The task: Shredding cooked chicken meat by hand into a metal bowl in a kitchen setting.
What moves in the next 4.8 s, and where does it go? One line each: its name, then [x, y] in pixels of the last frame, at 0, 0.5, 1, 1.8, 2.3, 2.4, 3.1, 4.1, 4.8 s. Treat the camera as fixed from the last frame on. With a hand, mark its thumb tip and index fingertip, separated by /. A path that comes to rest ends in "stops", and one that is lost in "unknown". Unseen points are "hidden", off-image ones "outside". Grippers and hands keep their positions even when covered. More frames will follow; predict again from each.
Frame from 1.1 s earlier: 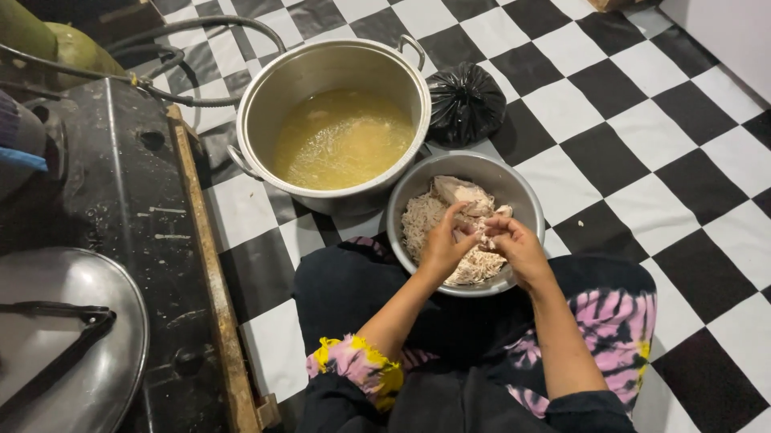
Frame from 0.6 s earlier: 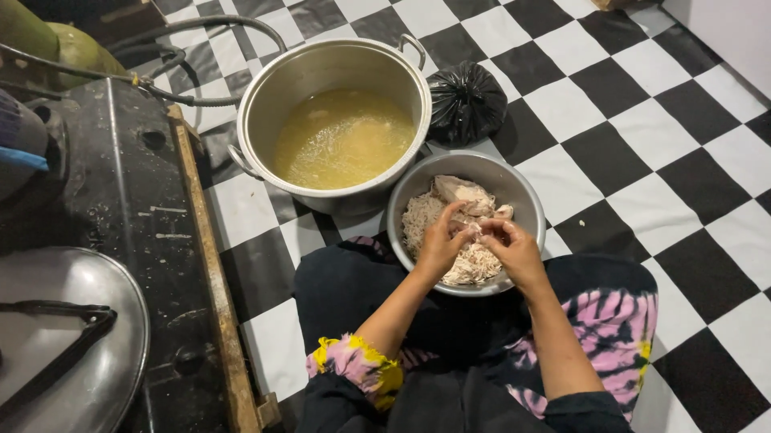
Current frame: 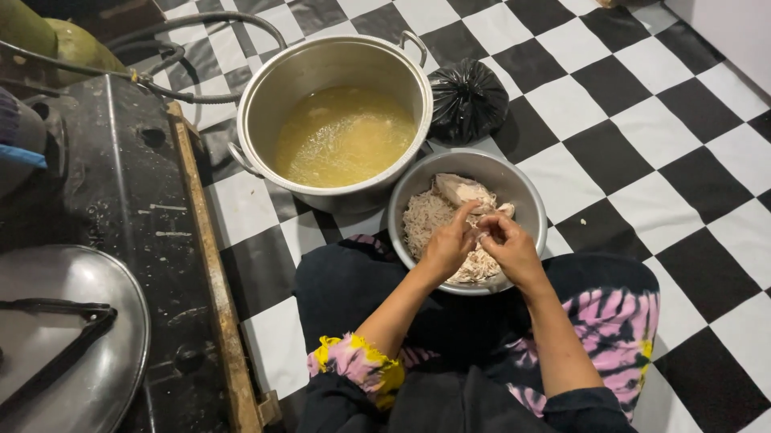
left hand: [471, 237]/[476, 203] [468, 246]/[477, 205] [474, 234]/[454, 187] [474, 234]/[458, 190] [475, 237]/[459, 191] [475, 235]/[458, 190] [472, 232]/[455, 190] [474, 234]/[454, 188] [471, 230]/[450, 187]

